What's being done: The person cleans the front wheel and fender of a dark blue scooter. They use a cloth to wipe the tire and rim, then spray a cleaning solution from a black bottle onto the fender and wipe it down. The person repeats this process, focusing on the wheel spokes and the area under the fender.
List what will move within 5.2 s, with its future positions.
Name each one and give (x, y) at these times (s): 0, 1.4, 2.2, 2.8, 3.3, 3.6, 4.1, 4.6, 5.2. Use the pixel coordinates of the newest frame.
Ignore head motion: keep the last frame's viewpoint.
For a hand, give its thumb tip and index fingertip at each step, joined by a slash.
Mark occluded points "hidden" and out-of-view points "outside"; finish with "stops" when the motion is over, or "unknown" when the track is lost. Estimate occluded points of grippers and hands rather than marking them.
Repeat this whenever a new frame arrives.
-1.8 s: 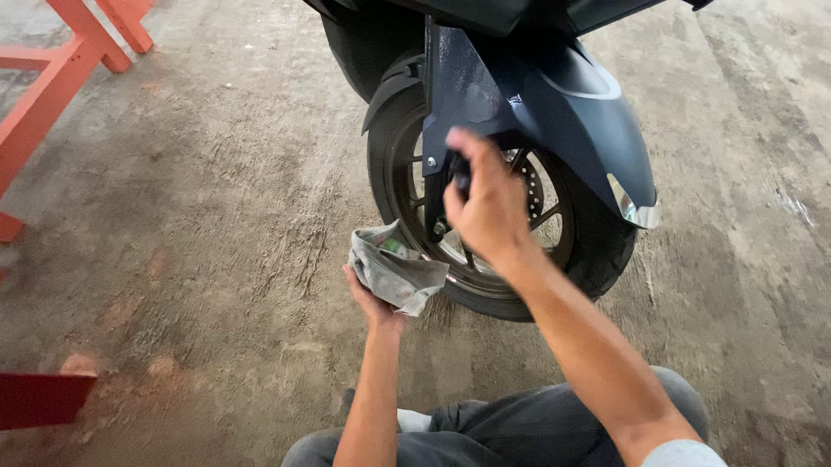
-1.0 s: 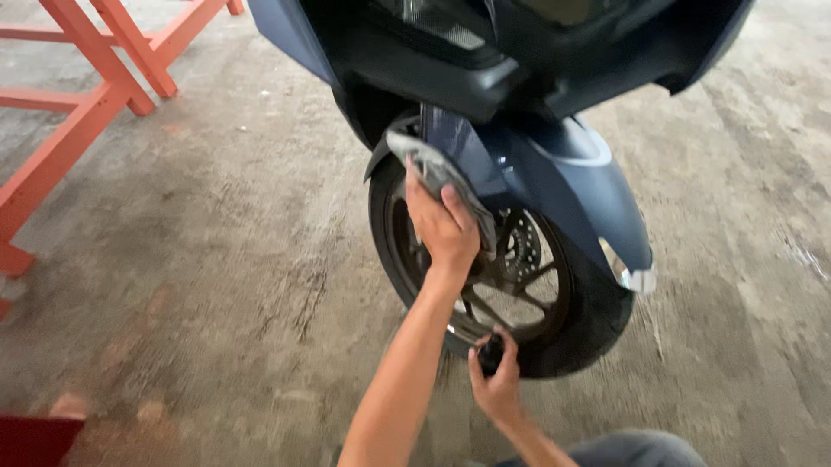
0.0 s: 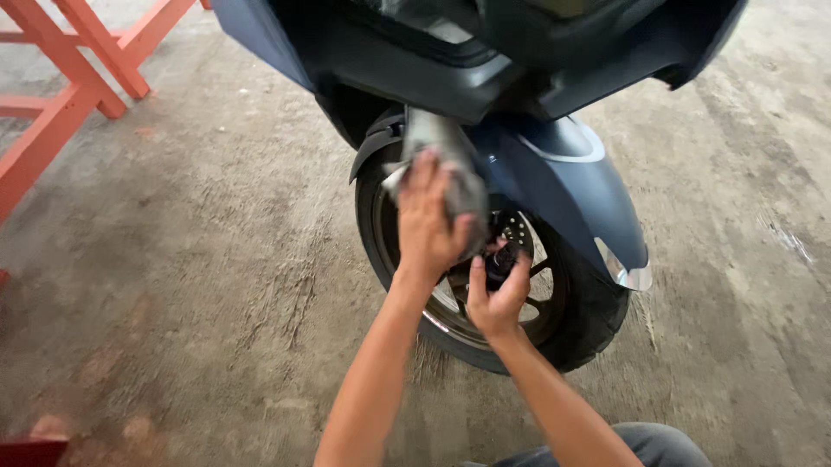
gray cleaning cloth: (449, 171) (459, 178) (534, 160) (557, 181) (469, 190) (446, 182) (443, 184) (455, 188) (423, 197)
black spray bottle: (500, 263) (448, 270) (465, 309) (457, 283) (451, 261) (452, 263) hidden hidden (460, 303)
left hand: (471, 207)/(445, 157) (441, 117)/(423, 96) (553, 222)/(565, 175) (569, 234)/(587, 191) (452, 141)/(406, 110) (426, 107)/(430, 101) (463, 202)/(428, 158) (478, 216)/(449, 167) (415, 185)/(415, 173)
right hand: (477, 256)/(498, 239) (436, 263)/(445, 239) (434, 260)/(441, 241) (432, 262)/(442, 239) (434, 257)/(447, 252) (436, 257)/(444, 248) (443, 258)/(449, 243) (433, 261)/(450, 232) (441, 260)/(447, 251)

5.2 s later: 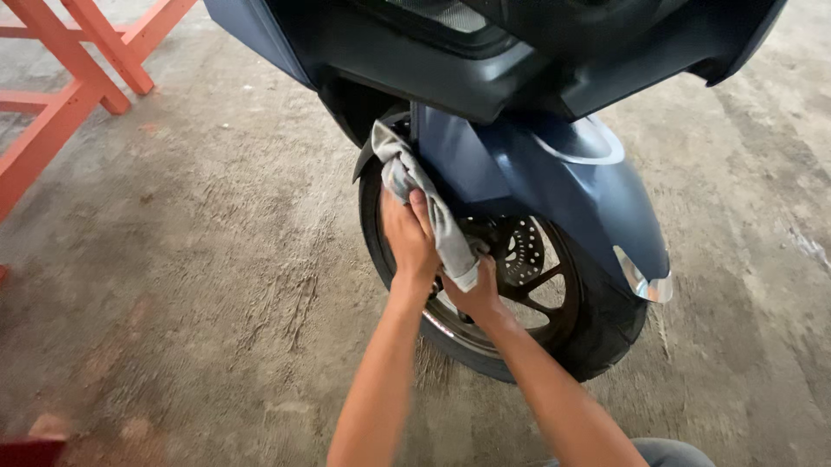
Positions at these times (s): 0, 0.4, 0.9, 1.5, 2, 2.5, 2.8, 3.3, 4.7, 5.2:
gray cleaning cloth: (427, 201) (429, 218) (426, 227) (418, 207) (421, 242) (407, 276) (424, 288) (425, 310) (419, 281) (427, 259)
black spray bottle: (464, 309) (464, 307) (465, 304) (457, 307) (456, 281) (455, 256) (451, 260) (450, 254) (451, 259) (494, 304)
left hand: (419, 188)/(418, 175) (430, 221)/(420, 205) (421, 230)/(421, 215) (424, 224)/(415, 202) (416, 235)/(413, 222) (408, 233)/(405, 211) (414, 253)/(426, 253) (426, 282)/(428, 283) (419, 291)/(413, 269) (432, 298)/(425, 270)
right hand: (444, 265)/(451, 255) (437, 268)/(444, 239) (437, 259)/(448, 234) (438, 261)/(436, 233) (441, 254)/(449, 231) (440, 251)/(449, 238) (436, 251)/(446, 240) (435, 248)/(445, 226) (437, 251)/(447, 232) (477, 293)/(487, 289)

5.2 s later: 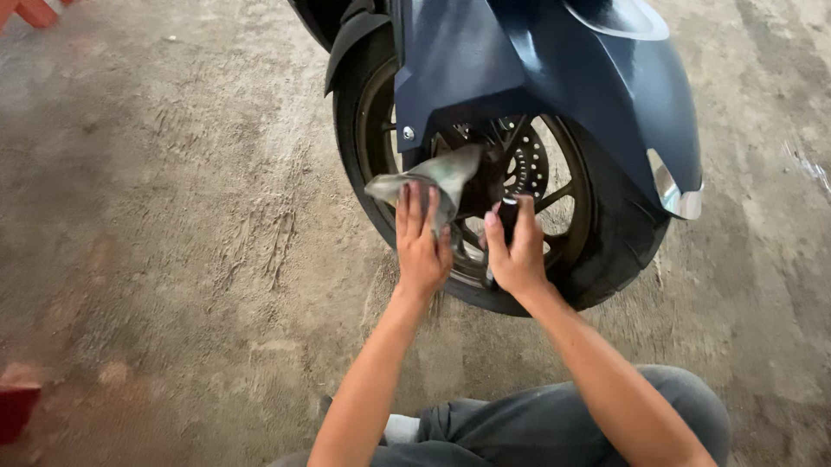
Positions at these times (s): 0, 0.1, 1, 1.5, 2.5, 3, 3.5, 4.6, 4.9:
gray cleaning cloth: (431, 182) (443, 192) (474, 249) (467, 273) (365, 232) (415, 206) (461, 220) (477, 238) (440, 142)
black spray bottle: (505, 227) (511, 235) (510, 252) (498, 230) (507, 223) (525, 212) (526, 212) (548, 233) (549, 230)
left hand: (437, 224)/(430, 193) (445, 231)/(444, 203) (503, 276)/(473, 241) (504, 273)/(492, 251) (302, 218)/(326, 199) (391, 166)/(403, 157) (453, 215)/(477, 205) (469, 167)/(455, 149) (455, 184)/(445, 163)
right hand: (488, 217)/(498, 212) (489, 230)/(507, 214) (518, 230)/(518, 183) (483, 238)/(507, 187) (490, 219)/(508, 191) (503, 209)/(534, 181) (504, 208)/(532, 178) (527, 217)/(549, 204) (529, 216)/(550, 200)

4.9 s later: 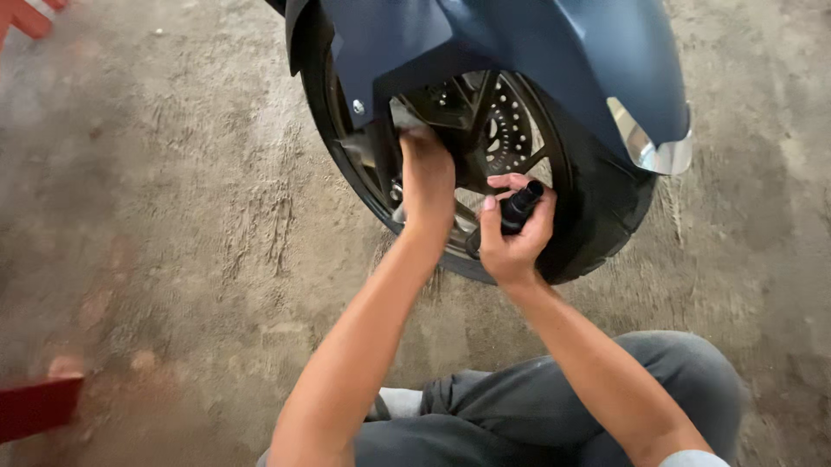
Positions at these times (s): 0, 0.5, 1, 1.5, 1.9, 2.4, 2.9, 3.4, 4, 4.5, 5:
gray cleaning cloth: (405, 127) (374, 189) (409, 128) (374, 184) (438, 207) (412, 213) (405, 199) (455, 216) (381, 145) (401, 128) (381, 131)
black spray bottle: (512, 214) (512, 216) (511, 215) (516, 209) (516, 218) (473, 170) (451, 196) (466, 139) (475, 154) (488, 148) (480, 154)
left hand: (426, 169)/(413, 149) (437, 144)/(424, 131) (434, 165)/(424, 135) (425, 166)/(420, 158) (425, 261)/(434, 226) (387, 195)/(414, 177) (380, 175)/(412, 166) (404, 206)/(437, 190) (366, 162)/(403, 135) (425, 181)/(405, 140) (398, 172)/(384, 145)
right hand: (490, 200)/(510, 182) (488, 200)/(508, 185) (491, 202)/(510, 185) (492, 196)/(511, 180) (488, 206)/(507, 189) (451, 174)/(465, 150) (445, 135)/(450, 132) (449, 105)/(458, 93) (484, 109)/(479, 100) (501, 101)/(497, 97) (495, 105)/(489, 102)

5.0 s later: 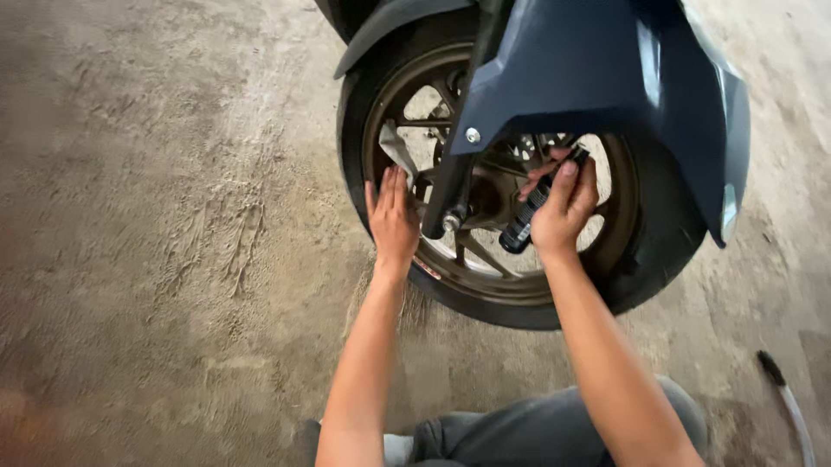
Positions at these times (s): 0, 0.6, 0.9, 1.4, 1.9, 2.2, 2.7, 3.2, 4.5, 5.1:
gray cleaning cloth: (397, 152) (390, 165) (371, 157) (386, 171) (421, 149) (390, 161) (395, 160) (392, 187) (459, 234) (473, 233)
left hand: (405, 197)/(400, 167) (402, 196)/(380, 185) (381, 181)/(370, 182) (402, 203)/(395, 185) (428, 190)/(430, 174) (400, 192)/(399, 183) (403, 193)/(403, 181) (410, 213)/(405, 192) (463, 250)/(464, 238) (463, 248)/(461, 234)
right hand: (572, 165)/(553, 159) (573, 168)/(557, 161) (569, 168)/(552, 161) (563, 168)/(549, 160) stops

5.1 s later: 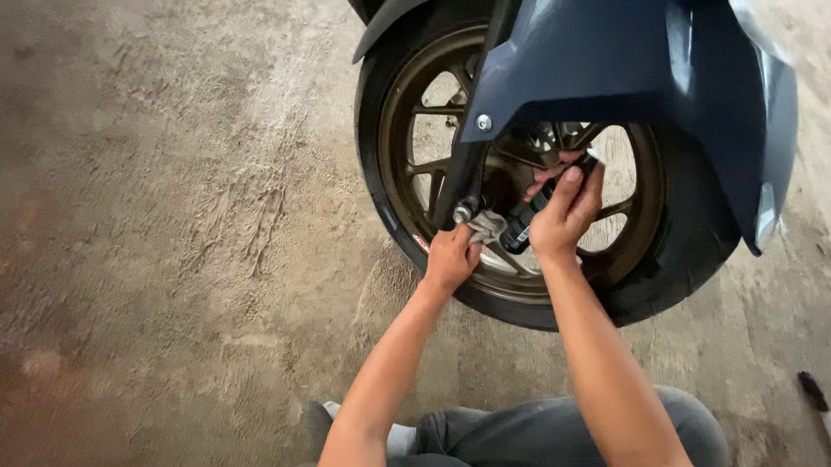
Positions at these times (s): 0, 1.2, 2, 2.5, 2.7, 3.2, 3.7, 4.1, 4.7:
gray cleaning cloth: (486, 228) (470, 232) (424, 197) (448, 239) (438, 241) (414, 188) (409, 140) (417, 158) (483, 168)
left hand: (475, 243)/(473, 228) (465, 227)/(465, 221) (446, 230)/(428, 220) (444, 248)/(435, 236) (431, 235)/(425, 222) (411, 202)/(414, 183) (395, 162)/(394, 143) (407, 186)/(406, 177) (446, 149)/(459, 137)

